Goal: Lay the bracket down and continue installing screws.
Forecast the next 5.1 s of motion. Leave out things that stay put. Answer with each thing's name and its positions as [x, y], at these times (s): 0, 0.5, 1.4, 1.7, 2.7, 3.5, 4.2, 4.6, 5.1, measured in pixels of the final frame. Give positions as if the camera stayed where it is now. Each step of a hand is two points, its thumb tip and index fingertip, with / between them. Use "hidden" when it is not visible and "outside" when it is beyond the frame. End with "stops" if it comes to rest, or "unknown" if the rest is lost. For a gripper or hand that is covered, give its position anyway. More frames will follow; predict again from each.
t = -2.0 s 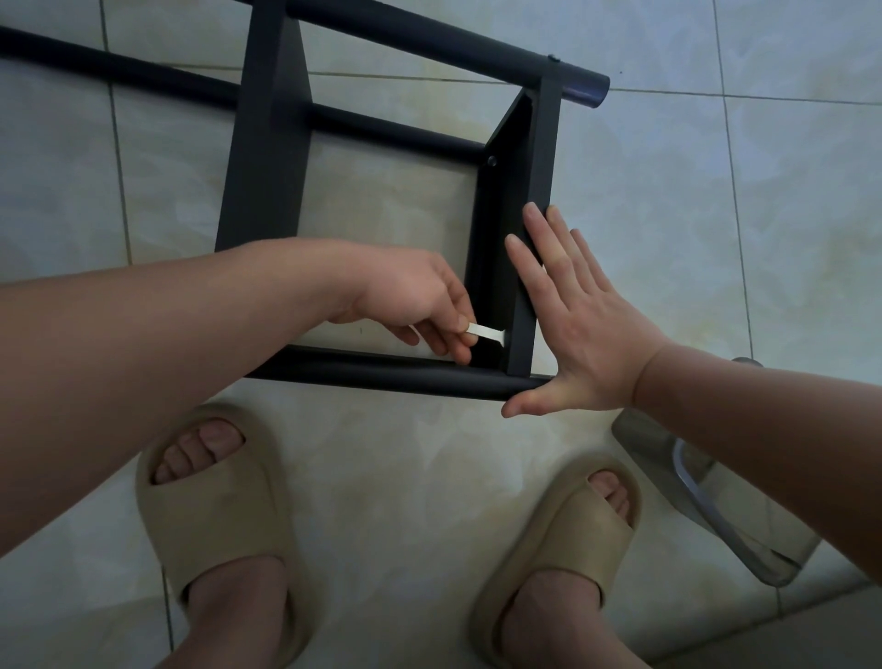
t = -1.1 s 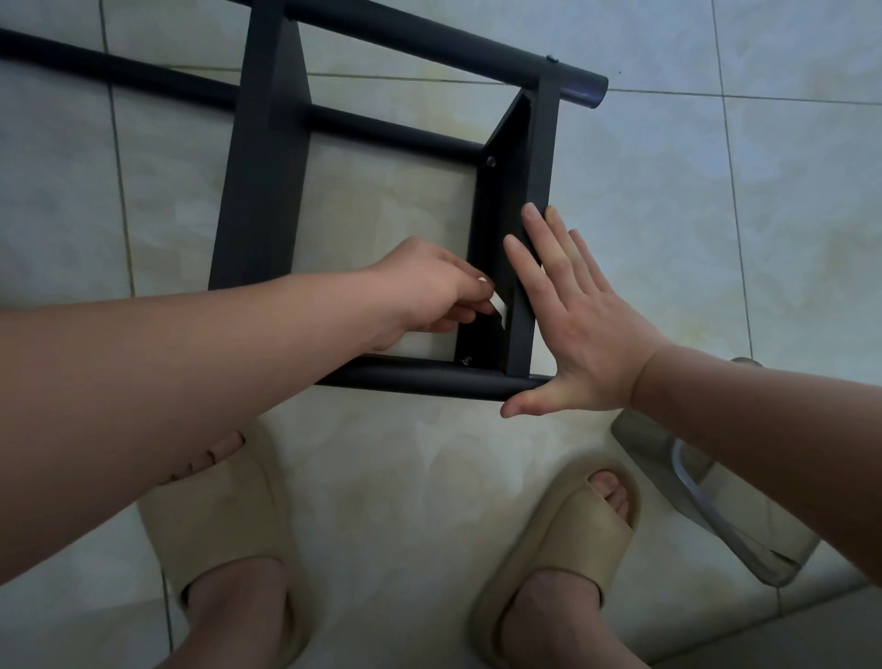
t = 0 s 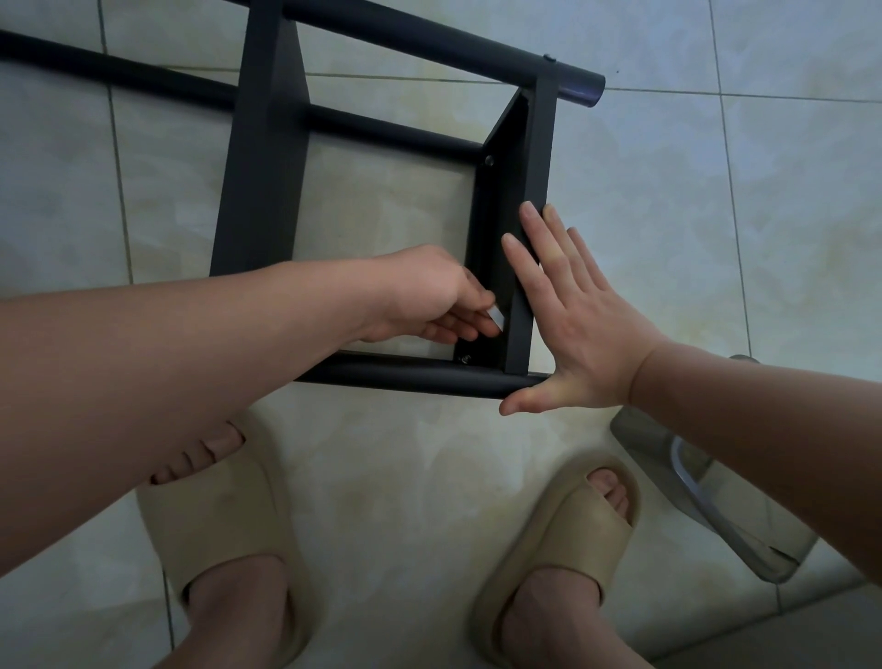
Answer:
black three-tier shelf rack: [267, 172] [268, 173] [268, 173] [268, 175] [254, 122] [258, 274] [152, 483] [199, 559] [256, 537]
small silver wrench: [495, 314] [488, 321] [479, 338] [474, 327] [447, 194] hidden hidden hidden hidden
left hand: [490, 297]/[490, 309] [473, 310]/[478, 322] [454, 340]/[463, 352] [456, 327]/[465, 331] [464, 162]/[455, 195] [456, 10]/[437, 35] [492, 428]/[510, 425] [552, 576]/[543, 592] [554, 630]/[544, 653]
right hand: [487, 392]/[509, 233] [487, 394]/[509, 234] [487, 394]/[509, 234] [486, 394]/[507, 234] [504, 356]/[512, 207] [531, 181]/[561, 108] [625, 593]/[710, 532] outside/[712, 654] outside/[701, 638]

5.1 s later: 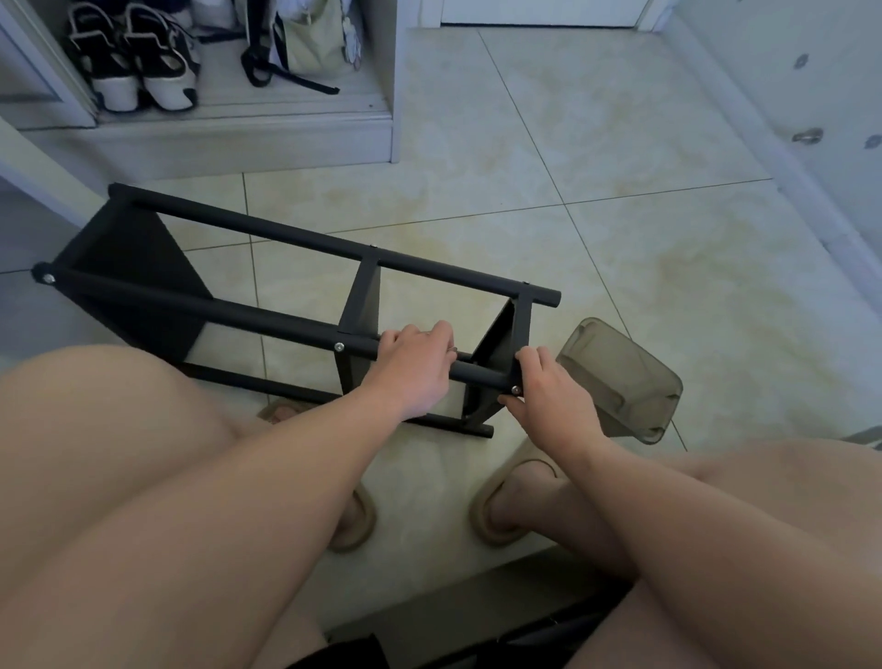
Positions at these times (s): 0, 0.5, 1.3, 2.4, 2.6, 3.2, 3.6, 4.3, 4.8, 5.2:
black three-tier shelf rack: [357, 324] [357, 352] [373, 318] [374, 322] [371, 322] stops
small silver wrench: hidden hidden [475, 381] [498, 392] [500, 390] [494, 393] [497, 391] [493, 397] [492, 397] [487, 400]
left hand: [448, 345]/[446, 351] [436, 381]/[434, 391] [491, 370]/[490, 373] [497, 381]/[497, 386] [499, 378]/[499, 385] [495, 381]/[496, 386] [498, 380]/[496, 387] [492, 385]/[493, 393] [490, 385]/[491, 395] [479, 387]/[484, 396]
right hand: [500, 398]/[519, 369] [492, 461]/[515, 414] [488, 455]/[525, 347] [487, 451]/[526, 340] [483, 453]/[523, 342] stops

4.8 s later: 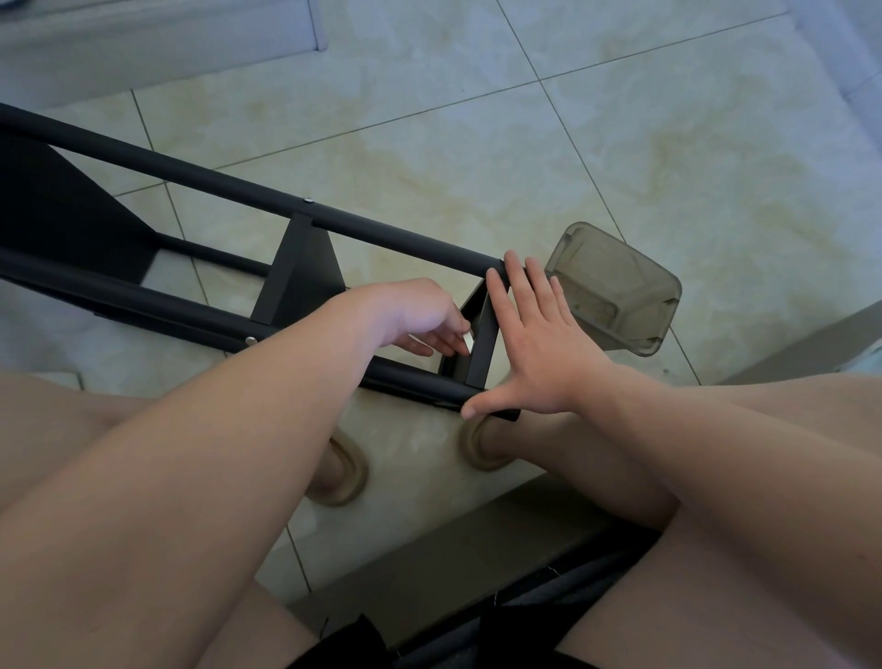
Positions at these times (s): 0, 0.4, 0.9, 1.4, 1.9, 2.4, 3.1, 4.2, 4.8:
small silver wrench: [467, 339] [461, 344] [453, 354] [458, 335] [471, 319] [468, 327] [468, 334] [457, 347] [449, 358]
left hand: [463, 325]/[466, 337] [451, 329]/[457, 339] [431, 345]/[441, 358] [442, 325]/[449, 333] [470, 309]/[472, 313] [462, 304]/[466, 314] [461, 318]/[466, 325] [444, 330]/[449, 342] [429, 349]/[436, 365]

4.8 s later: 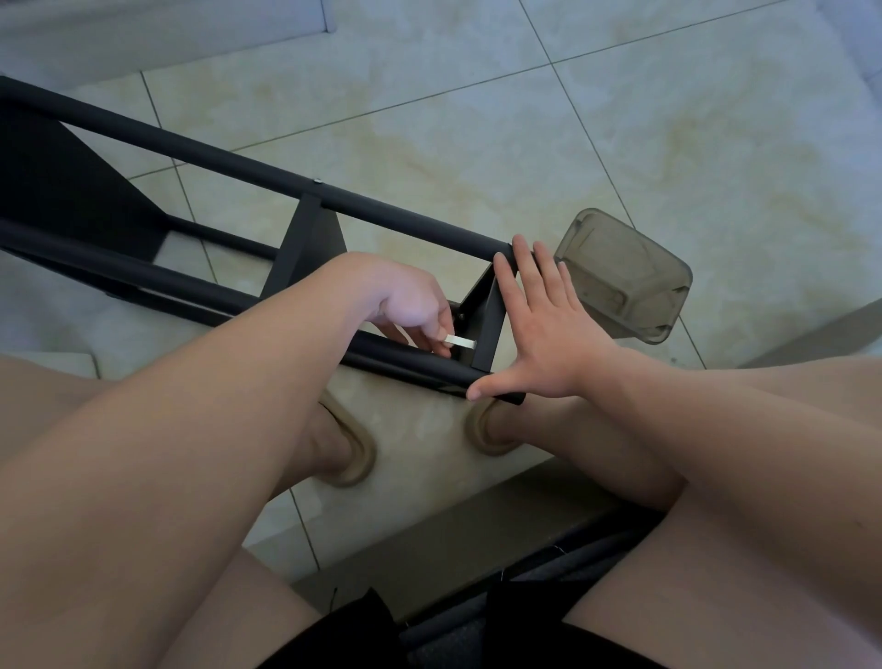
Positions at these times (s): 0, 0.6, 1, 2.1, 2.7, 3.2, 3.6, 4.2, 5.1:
small silver wrench: [459, 341] [462, 321] [474, 315] [475, 318] [471, 326] [466, 331] [460, 335] [458, 336] [464, 313]
left hand: [438, 332]/[446, 348] [444, 311]/[455, 318] [469, 294]/[470, 299] [472, 304]/[474, 313] [465, 310]/[468, 322] [454, 314]/[459, 324] [440, 322]/[450, 336] [437, 328]/[445, 339] [457, 287]/[461, 296]

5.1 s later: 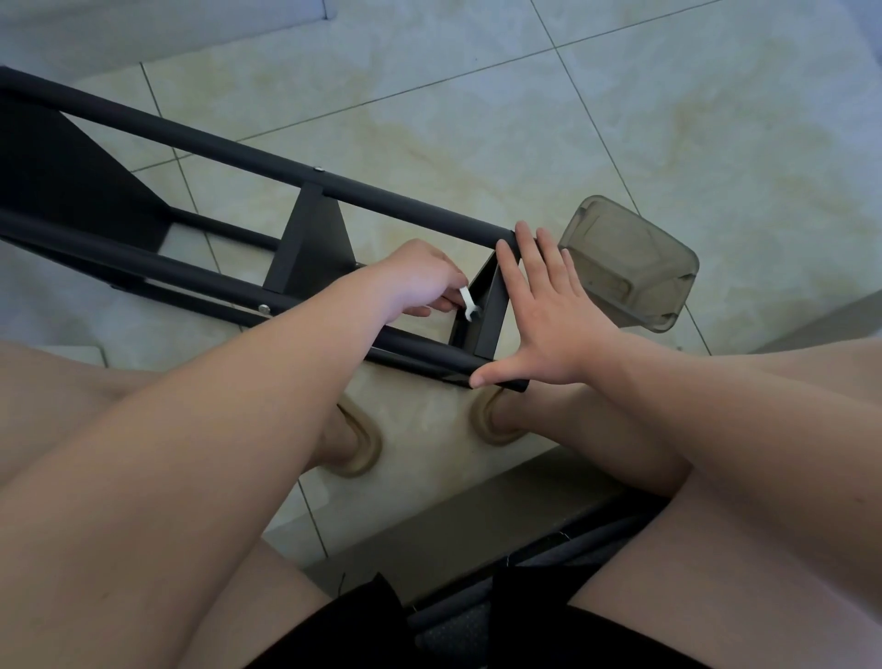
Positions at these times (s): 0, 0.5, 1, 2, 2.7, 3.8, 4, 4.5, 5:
black three-tier shelf rack: [309, 244] [316, 197] [328, 190] [293, 171] [293, 122] [307, 156] [308, 159] [307, 163] [305, 167]
small silver wrench: [469, 302] [448, 212] [420, 175] [363, 100] [361, 162] [423, 222] [433, 223] [443, 222] [441, 217]
left hand: [461, 276]/[465, 284] [438, 184]/[442, 204] [403, 65]/[404, 78] [368, 54]/[354, 67] [372, 125]/[356, 135] [426, 204]/[414, 213] [426, 212]/[426, 214] [440, 214]/[443, 216] [440, 208]/[437, 208]
right hand: [465, 377]/[502, 239] [489, 323]/[505, 182] [506, 218]/[489, 85] [452, 161]/[473, 91] [456, 199]/[477, 152] [441, 263]/[439, 165] [440, 264]/[439, 172] stops

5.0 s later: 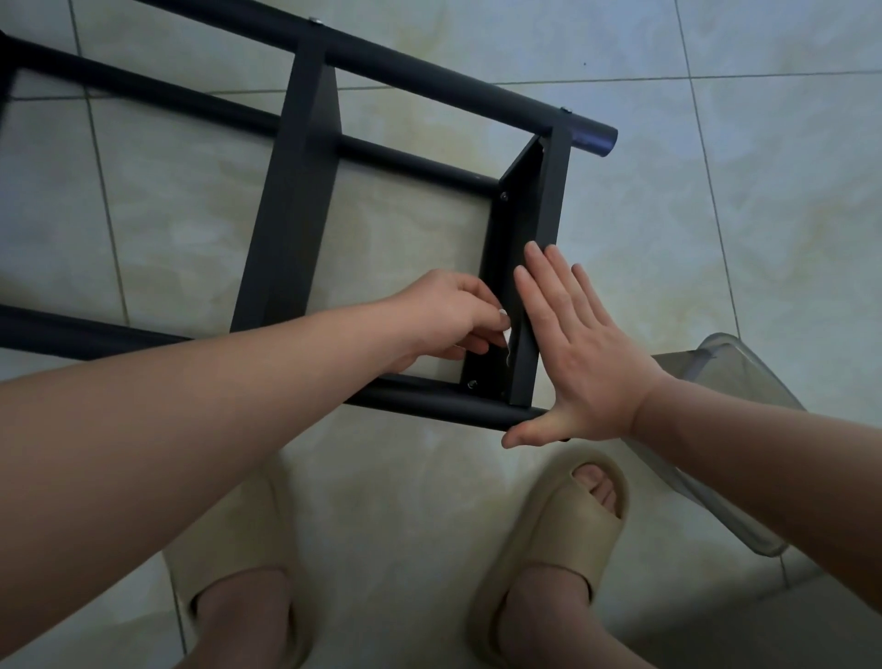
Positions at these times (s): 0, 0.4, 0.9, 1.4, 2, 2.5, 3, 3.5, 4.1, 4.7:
small silver wrench: [506, 334] [508, 338] [505, 347] [496, 353] [483, 368] [484, 370] [503, 329] [498, 335] [504, 328] [503, 339]
left hand: [508, 318]/[504, 317] [507, 323]/[507, 323] [502, 330]/[502, 341] [480, 340]/[487, 350] [456, 365]/[466, 374] [465, 356]/[481, 360] [489, 322]/[498, 326] [485, 316]/[490, 318] [504, 309]/[502, 309] [501, 326]/[498, 332]

